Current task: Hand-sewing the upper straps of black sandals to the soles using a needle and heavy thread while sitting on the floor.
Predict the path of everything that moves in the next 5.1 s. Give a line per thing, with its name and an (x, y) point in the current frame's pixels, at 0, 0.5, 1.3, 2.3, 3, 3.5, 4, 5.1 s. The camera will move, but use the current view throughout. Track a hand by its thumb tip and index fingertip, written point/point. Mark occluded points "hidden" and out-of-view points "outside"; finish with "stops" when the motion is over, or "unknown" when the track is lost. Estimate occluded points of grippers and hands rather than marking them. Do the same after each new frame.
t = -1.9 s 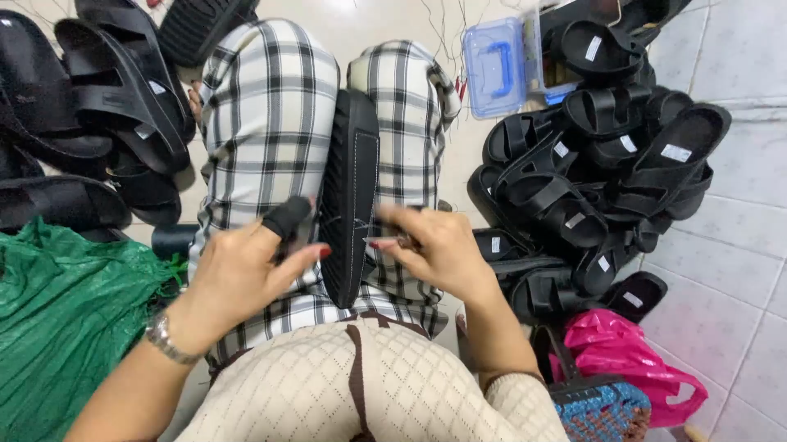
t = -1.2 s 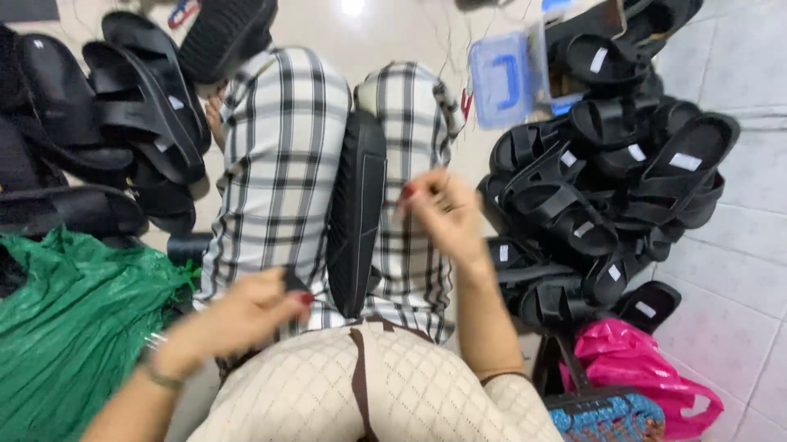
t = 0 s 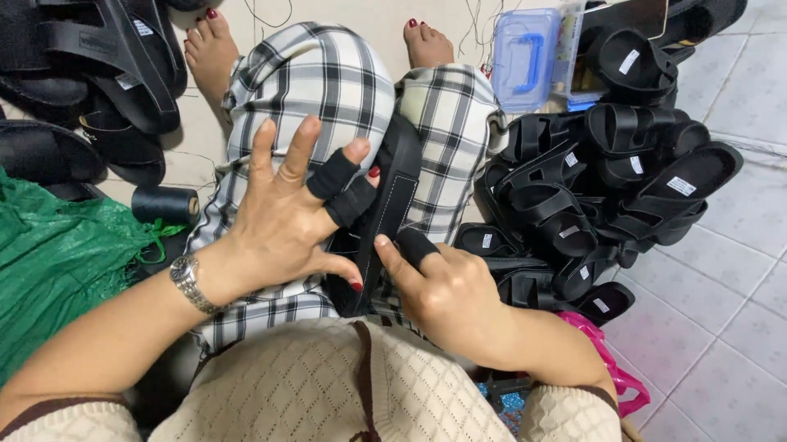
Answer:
black sandal with white stitching: (379, 215) (380, 231) (393, 222) (379, 233) stops
wooden-handled sewing awl: (406, 258) (405, 260) (413, 267) (405, 259) (421, 257) (414, 258) (464, 268) (478, 326)
heavy sewing thread: (350, 246) (356, 250) hidden (356, 250) (368, 255) (379, 241) (357, 248) (363, 246)
left hand: (359, 295)/(378, 173) (339, 268)/(344, 248) (374, 293)/(364, 274) (352, 267)/(350, 247) (369, 297)/(355, 237) (340, 263)/(344, 232) (207, 210)/(195, 178) (251, 219)/(235, 194)
right hand: (417, 268)/(381, 241) (409, 269)/(402, 258) (414, 276)/(395, 261) (410, 264)/(388, 252) (396, 269)/(402, 248) (420, 247)/(411, 224) (436, 275)/(459, 232) (446, 341)/(435, 327)

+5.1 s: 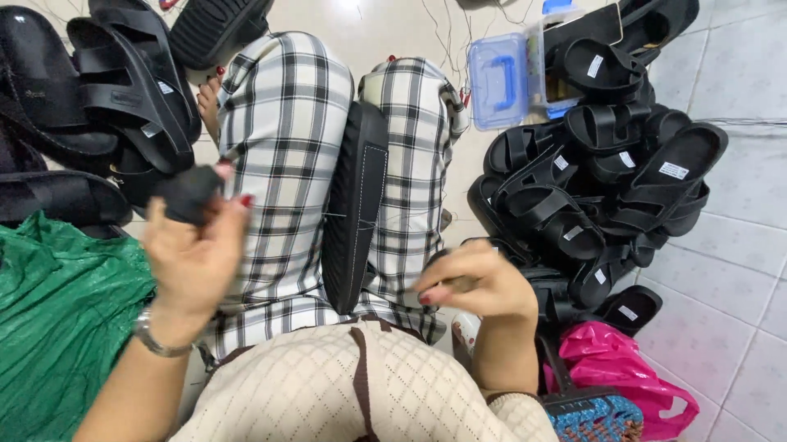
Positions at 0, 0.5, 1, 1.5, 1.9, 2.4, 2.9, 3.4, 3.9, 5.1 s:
wooden-handled sewing awl: (455, 284) (496, 272) (441, 275) (613, 213) (431, 257) (424, 196) (408, 223) (410, 222) (392, 217) (418, 231)
heavy sewing thread: (338, 216) (368, 225) (370, 227) (510, 203) (341, 232) (372, 220) (336, 221) (335, 221) (333, 220) (346, 213)
left hand: (240, 202)/(224, 177) (286, 223)/(276, 189) (289, 223)/(278, 196) (92, 196)/(68, 210) (318, 291)/(339, 281) (317, 288)/(282, 309) (329, 259)/(325, 134) (351, 263)/(360, 146) (340, 245)/(299, 201) (352, 255)/(328, 192)
right hand: (425, 301)/(415, 291) (466, 290)/(468, 296) (409, 284)/(406, 286) (609, 195)/(623, 173) (392, 261)/(394, 266) (402, 178)/(404, 180) (405, 234)/(378, 214) (432, 233)/(376, 209) (378, 226)/(374, 202) (426, 227)/(414, 225)

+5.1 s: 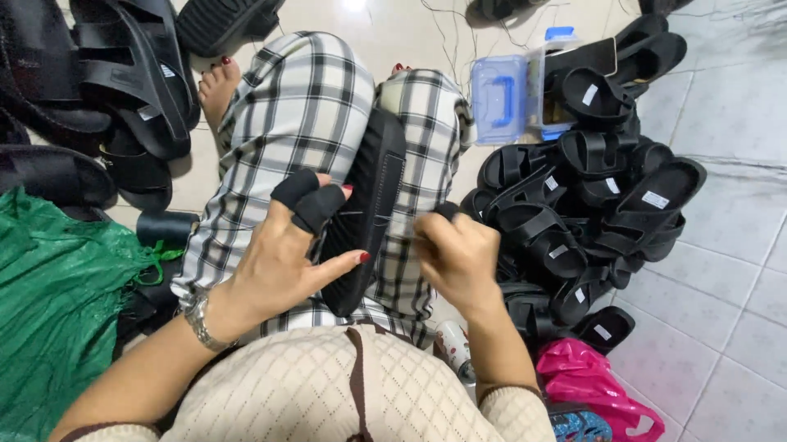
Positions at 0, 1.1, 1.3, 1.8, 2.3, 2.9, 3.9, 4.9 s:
black sandal with white stitching: (366, 209) (365, 211) (365, 211) (365, 211) (365, 197) stops
wooden-handled sewing awl: (424, 238) (446, 236) (446, 229) (432, 196) (390, 195) (504, 193) (415, 218) (394, 206)
heavy sewing thread: (357, 215) (352, 212) (352, 219) (380, 209) (371, 208) (360, 207) (345, 207) (341, 212)
left hand: (360, 256)/(344, 193) (257, 212)/(249, 197) (327, 267)/(296, 289) (334, 266)/(298, 277) (354, 276)/(334, 219) (220, 242)/(235, 216) (353, 245)/(379, 128) (332, 234)/(320, 221)
right hand: (432, 235)/(421, 232) (416, 240)/(414, 248) (419, 231)/(414, 238) (400, 177)/(400, 184) (359, 180)/(407, 110) (479, 191)/(495, 161) (423, 235)/(387, 200) (394, 210)/(388, 197)

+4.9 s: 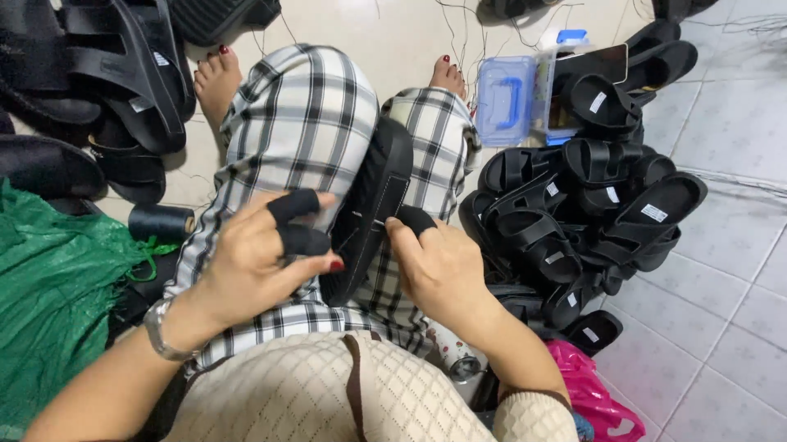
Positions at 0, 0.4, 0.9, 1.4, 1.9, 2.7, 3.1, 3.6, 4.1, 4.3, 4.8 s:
wooden-handled sewing awl: (401, 230) (392, 233) (454, 275) (447, 294) (563, 263) (448, 221) (435, 245) (431, 237) (416, 237) (407, 229) (409, 230)
heavy sewing thread: (347, 238) (355, 225) (377, 240) (384, 236) (362, 230) (392, 227) (348, 229) (359, 229) (360, 233) (369, 234) (367, 231)
left hand: (337, 262)/(325, 248) (341, 249)/(342, 232) (352, 269)/(326, 198) (376, 262)/(361, 201) (153, 191)/(136, 167) (343, 277)/(302, 296) (152, 150)/(103, 157) (365, 268)/(397, 158) (356, 240)/(317, 224) (345, 267)/(361, 249) (352, 248)/(357, 232)
right hand: (401, 234)/(394, 220) (395, 238)/(390, 231) (411, 287)/(431, 250) (435, 293)/(415, 288) (562, 242)/(568, 216) (421, 195)/(419, 204) (436, 253)/(415, 230) (431, 251)/(401, 223) (408, 233)/(409, 228) (411, 242)/(405, 233) (414, 239)/(402, 230)

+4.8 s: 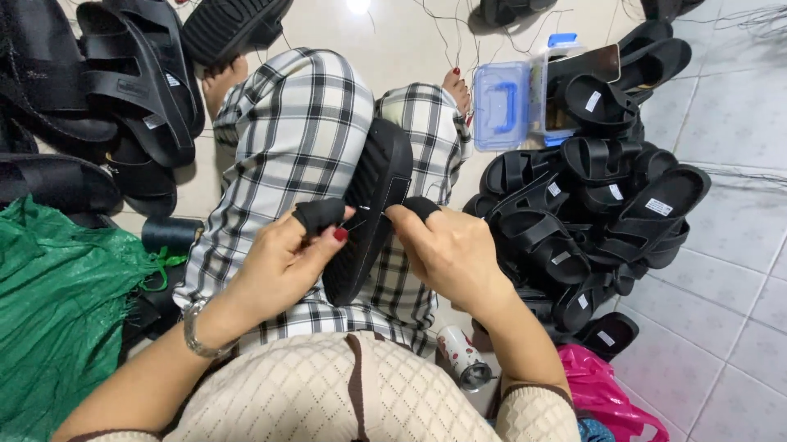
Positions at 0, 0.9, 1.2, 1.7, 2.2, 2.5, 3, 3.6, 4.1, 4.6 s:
wooden-handled sewing awl: (398, 217) (427, 247) (429, 259) (550, 244) (475, 215) (456, 191) (386, 186) (512, 200) (420, 220) (422, 226)
heavy sewing thread: (358, 220) (371, 218) (355, 216) (357, 210) (383, 221) (392, 205) (381, 207) (368, 209) (348, 212) (347, 210)
left hand: (343, 236)/(349, 222) (362, 255)/(346, 198) (343, 237)/(331, 196) (151, 167)/(122, 116) (351, 250)/(349, 248) (334, 273)/(292, 288) (350, 280)/(334, 255) (182, 195)/(176, 216) (348, 257)/(367, 135) (359, 263)/(373, 139)
right hand: (404, 226)/(391, 217) (396, 245)/(389, 239) (420, 259)/(423, 249) (547, 217)/(548, 189) (457, 210)/(443, 220) (432, 168)/(425, 179) (361, 177)/(397, 109) (483, 194)/(500, 168) (413, 231)/(388, 205) (422, 243)/(391, 204)

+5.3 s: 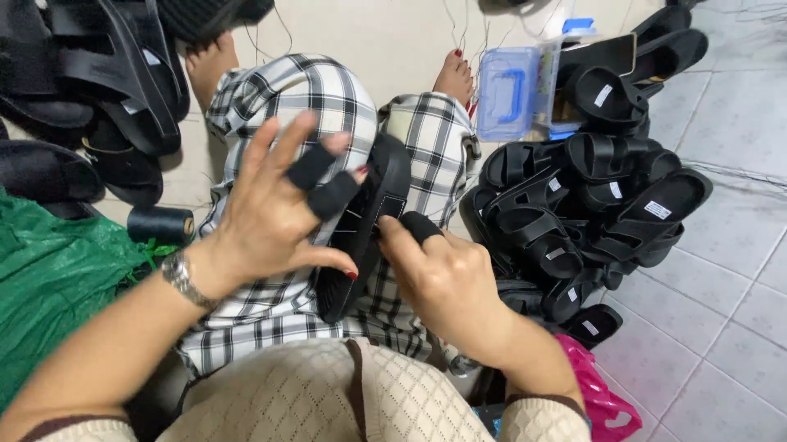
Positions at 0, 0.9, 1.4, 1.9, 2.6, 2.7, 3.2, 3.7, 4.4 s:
black sandal with white stitching: (366, 227) (371, 250) (374, 239) (375, 243) (372, 236) stops
wooden-handled sewing awl: (403, 238) (407, 241) (489, 279) (472, 289) (522, 258) (431, 264) (477, 236) (468, 241) (439, 243)
heavy sewing thread: (347, 231) (353, 246) (395, 232) (398, 247) (388, 235) (395, 236) (399, 239) (355, 218) (364, 227)
left hand: (366, 281)/(364, 166) (334, 247)/(342, 227) (373, 267)/(355, 218) (362, 270)/(356, 223) (254, 207)/(236, 220) (349, 264)/(341, 219) (363, 257)/(308, 251) (160, 147)/(106, 158) (370, 266)/(399, 157)
right hand: (386, 243)/(386, 220) (408, 250)/(395, 238) (499, 296)/(465, 250) (445, 304)/(439, 303) (508, 241)/(510, 222) (406, 262)/(420, 205) (443, 236)/(440, 241) (469, 242)/(441, 212) (446, 256)/(407, 219)

